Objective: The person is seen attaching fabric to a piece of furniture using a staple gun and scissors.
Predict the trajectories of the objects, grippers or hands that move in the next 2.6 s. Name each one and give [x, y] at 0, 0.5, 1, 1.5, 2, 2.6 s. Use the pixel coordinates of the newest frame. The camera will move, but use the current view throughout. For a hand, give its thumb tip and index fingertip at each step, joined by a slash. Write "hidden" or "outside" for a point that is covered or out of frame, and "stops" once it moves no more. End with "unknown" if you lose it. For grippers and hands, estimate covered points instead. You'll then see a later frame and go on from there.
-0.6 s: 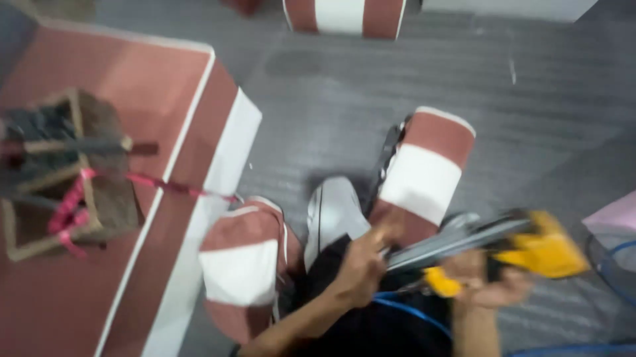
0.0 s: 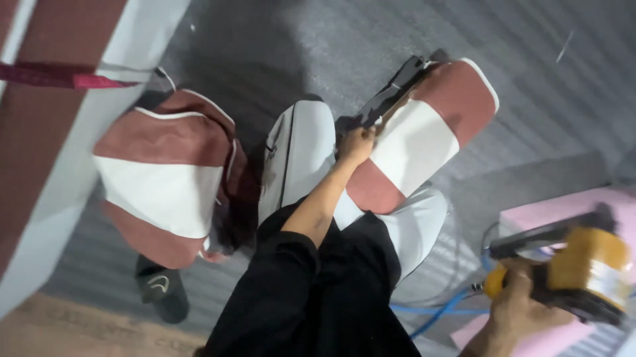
yellow pneumatic staple gun: [566, 273] [410, 105] [358, 88] [376, 105] [462, 198] [382, 308]
red and white upholstered headrest with metal bracket: [417, 139] [423, 124] [423, 135] [427, 138] [423, 137] [424, 152]
left hand: [375, 128]/[368, 136] [398, 111]/[396, 120] [393, 119]/[394, 121] [395, 110]/[394, 114] [411, 110]/[404, 108] [396, 158]/[383, 120]
right hand: [525, 257]/[536, 253] [431, 128]/[439, 137] [378, 99]/[384, 97] [398, 119]/[397, 125] [468, 208]/[474, 209] [417, 293]/[424, 288]

